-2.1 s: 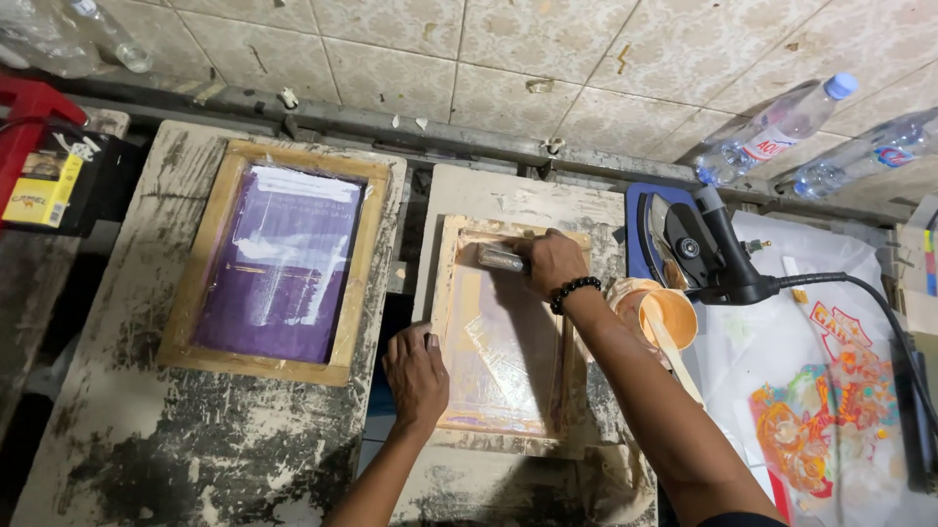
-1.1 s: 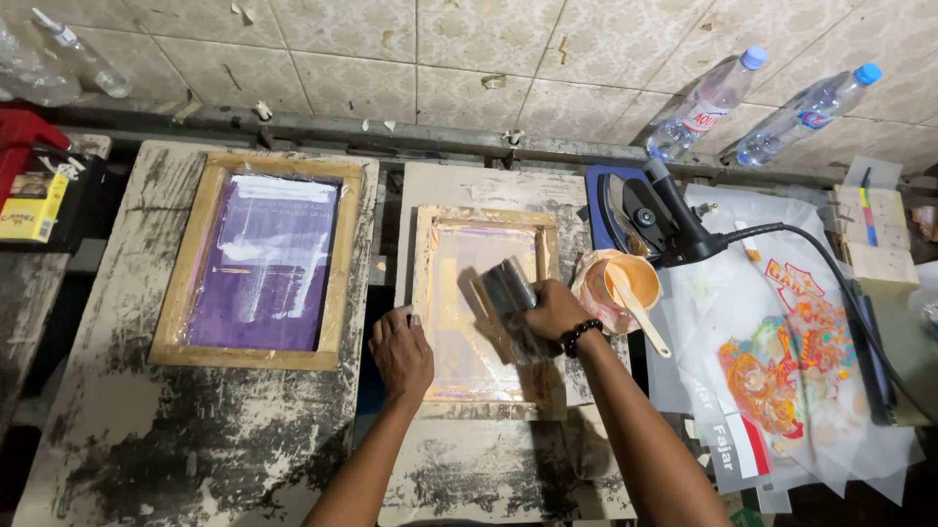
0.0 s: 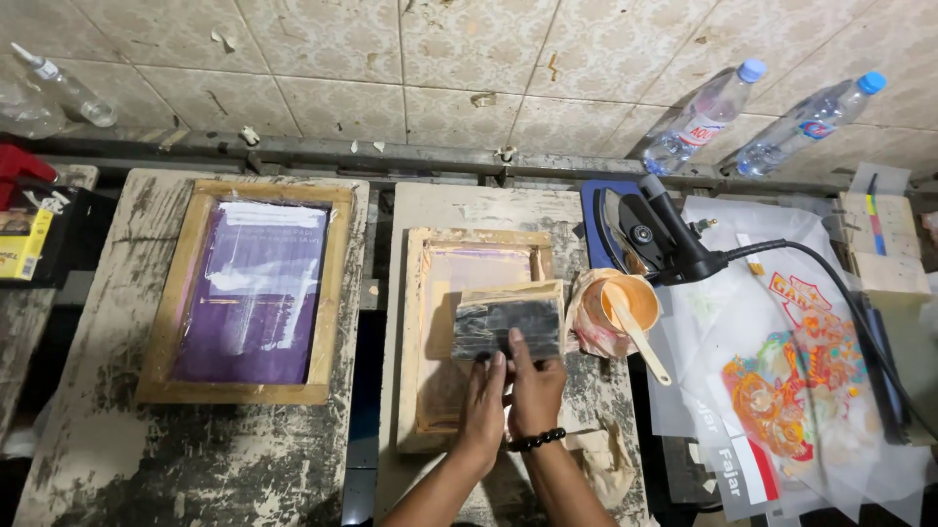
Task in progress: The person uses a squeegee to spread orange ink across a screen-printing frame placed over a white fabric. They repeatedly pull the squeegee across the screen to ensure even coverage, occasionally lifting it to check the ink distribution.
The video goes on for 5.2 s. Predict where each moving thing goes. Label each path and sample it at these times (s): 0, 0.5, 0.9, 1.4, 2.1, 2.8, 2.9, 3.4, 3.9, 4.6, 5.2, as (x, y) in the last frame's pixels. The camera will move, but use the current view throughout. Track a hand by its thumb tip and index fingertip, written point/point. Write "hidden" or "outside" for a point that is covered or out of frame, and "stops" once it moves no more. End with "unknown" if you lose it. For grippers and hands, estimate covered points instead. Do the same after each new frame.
dark squeegee with ink-stained blade: (507, 322) (491, 344) (473, 337) (461, 323) (468, 329) (465, 331) (465, 331) (466, 333) (467, 334) (461, 330) (454, 322)
cream ink spatula: (636, 332) (636, 332) (629, 322) (659, 340) (587, 292) (578, 290) (579, 291) (580, 292) (582, 292) (570, 315) (553, 365)
left hand: (495, 355)/(483, 349) (463, 343)/(441, 348) (438, 323)/(424, 326) (427, 312)/(413, 308) (436, 307)/(419, 299) (438, 307)/(420, 302) (436, 306)/(419, 300) (440, 307)/(420, 299) (439, 310)/(421, 299) (433, 304)/(415, 295) (428, 296)/(411, 290)
right hand: (513, 332)/(516, 369) (533, 454)/(525, 413) (638, 357)/(671, 333) (704, 378)/(682, 376) (616, 307)/(602, 293) (610, 303)/(593, 293) (614, 303)/(598, 292) (615, 305)/(600, 294) (616, 308)/(602, 298) (610, 330)/(592, 322) (606, 379)/(584, 374)

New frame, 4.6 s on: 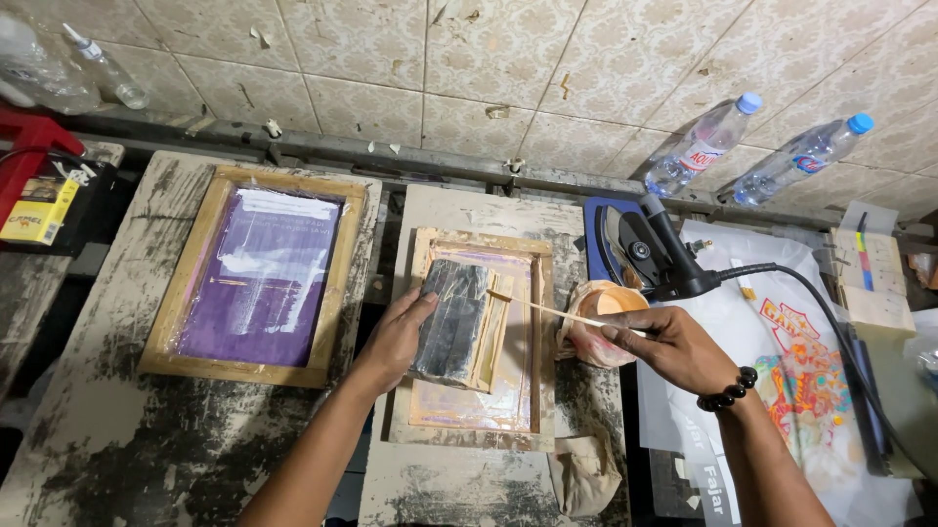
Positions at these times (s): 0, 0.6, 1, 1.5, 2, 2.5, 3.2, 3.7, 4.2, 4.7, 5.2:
dark squeegee with ink-stained blade: (460, 324) (454, 315) (448, 286) (438, 286) (439, 291) (434, 291) (436, 313) (453, 326) (441, 321) (442, 313) (431, 312)
cream ink spatula: (566, 315) (547, 362) (545, 387) (533, 342) (507, 325) (475, 355) (551, 337) (536, 313) (509, 351) (500, 391) (541, 325)
left hand: (436, 294)/(418, 287) (432, 286)/(414, 283) (417, 266)/(407, 260) (412, 267)/(393, 263) (413, 272)/(394, 268) (410, 273)/(390, 265) (409, 292)/(403, 287) (436, 313)/(452, 312) (423, 315)/(432, 320) (420, 310)/(423, 311) (396, 306)/(409, 320)
right hand: (603, 331)/(587, 322) (597, 377)/(576, 372) (593, 397)/(576, 394) (550, 357)/(551, 354) (519, 368)/(523, 334) (493, 391)/(485, 360) (584, 384)/(585, 400) (563, 353)/(570, 382) (545, 396)/(528, 410) (536, 426)/(532, 455) (533, 379)/(538, 353)

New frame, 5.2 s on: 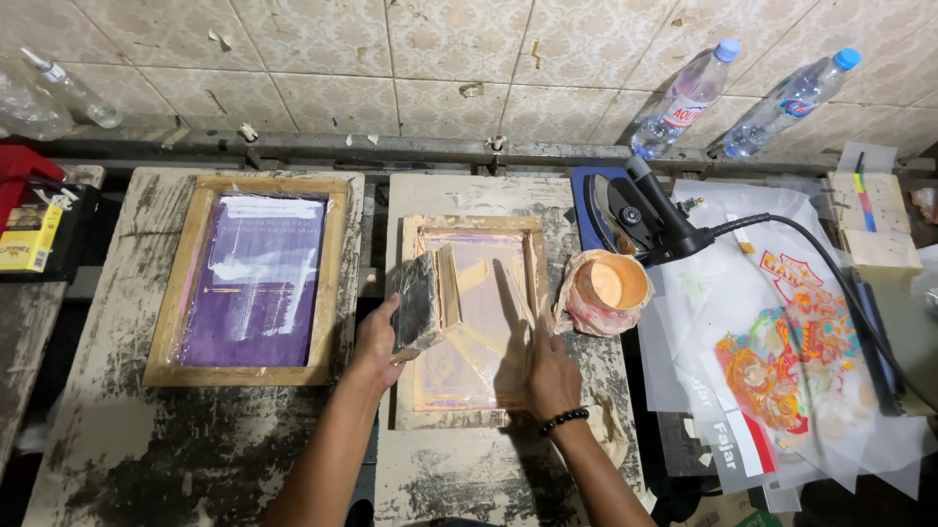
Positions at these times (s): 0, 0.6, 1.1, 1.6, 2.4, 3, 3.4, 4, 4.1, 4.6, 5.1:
dark squeegee with ink-stained blade: (424, 300) (424, 306) (417, 306) (410, 302) (407, 305) (407, 300) (404, 300) (404, 303) (404, 302) (406, 302) (420, 313)
cream ink spatula: (536, 302) (509, 313) (525, 366) (514, 343) (465, 303) (502, 350) (489, 306) (462, 304) (464, 304) (493, 364) (653, 316)
left hand: (388, 297)/(403, 310) (389, 301)/(404, 307) (390, 300)/(386, 299) (378, 296)/(380, 292) (370, 302)/(383, 304) (380, 294)/(379, 293) (362, 300)/(377, 301) (365, 303)/(379, 302) (364, 302)/(377, 302) (378, 299)/(380, 292) (378, 309)/(392, 309)
right hand: (533, 356)/(536, 330) (512, 376)/(515, 341) (554, 406)/(550, 380) (544, 382)/(533, 357) (490, 363)/(478, 324) (537, 396)/(521, 366) (499, 340)/(494, 322) (480, 358)/(468, 327) (485, 364)/(473, 338) (506, 380)/(509, 392) (661, 347)/(670, 327)

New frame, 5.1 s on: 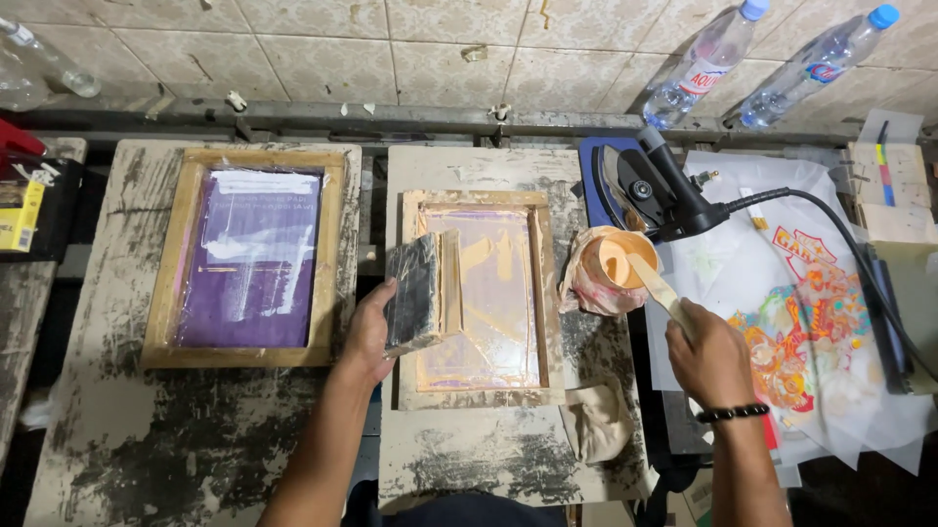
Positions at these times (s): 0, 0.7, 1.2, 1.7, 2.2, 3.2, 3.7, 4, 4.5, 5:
dark squeegee with ink-stained blade: (422, 291) (436, 309) (438, 312) (447, 326) (455, 308) (573, 262) (526, 224) (479, 232) (459, 270) (477, 268)
cream ink spatula: (663, 294) (636, 282) (643, 287) stops
left hand: (378, 288)/(393, 287) (408, 296)/(397, 294) (408, 305)/(410, 297) (432, 318)/(448, 335) (429, 317)/(459, 311) (430, 337)/(434, 339) (429, 324)/(412, 306) stops
right hand: (670, 326)/(679, 305) (649, 301)/(681, 272) (537, 369)/(538, 387) (474, 409)/(476, 381) (477, 393)/(481, 360) (575, 247)/(589, 250) (509, 224)/(533, 235) (490, 246)/(497, 224) (470, 276)/(450, 257) (471, 290)/(464, 255)

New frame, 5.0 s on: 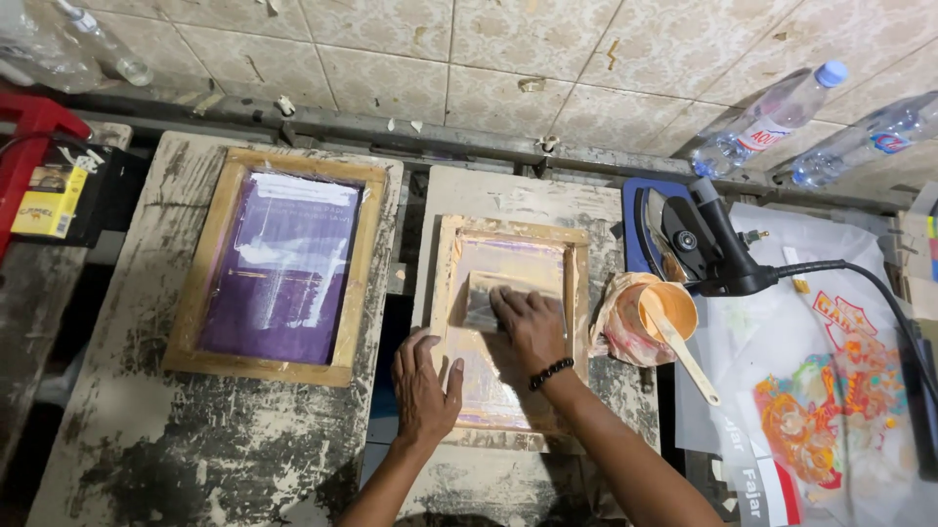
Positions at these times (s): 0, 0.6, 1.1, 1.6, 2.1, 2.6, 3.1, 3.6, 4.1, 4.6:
dark squeegee with ink-stained blade: (506, 303) (494, 310) (500, 330) (491, 301) (500, 307) (494, 267) (494, 291) (490, 261) (495, 347) (492, 329)
left hand: (456, 359)/(440, 340) (437, 358)/(435, 341) (436, 356)/(437, 340) (433, 356)/(436, 339) stops
right hand: (497, 324)/(494, 288) (496, 312)/(493, 302) (485, 352)/(490, 315) (503, 300)/(500, 293) (501, 320)/(490, 305) (509, 277)/(512, 265) (509, 298)/(499, 273) (512, 259)/(497, 256) (505, 344)/(504, 347) (507, 330)/(488, 313)

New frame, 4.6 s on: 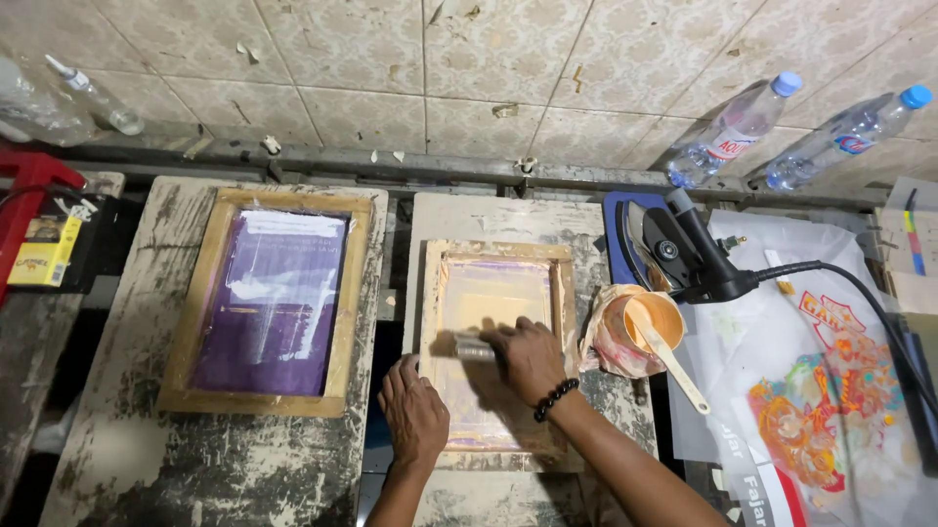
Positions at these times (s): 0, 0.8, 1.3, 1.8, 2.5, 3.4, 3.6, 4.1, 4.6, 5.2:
dark squeegee with ink-stained blade: (484, 348) (480, 314) (477, 305) (481, 374) (479, 300) (480, 356) (483, 332) (480, 359) (483, 357) (477, 333)
right hand: (499, 348)/(479, 333) (494, 323)/(482, 301) (505, 303)/(487, 292) (492, 367)/(495, 375) (510, 295)/(481, 285) (482, 367)/(476, 342) (510, 327)/(489, 323) (490, 353)/(490, 358) (483, 371)/(478, 342) (493, 328)/(485, 325)

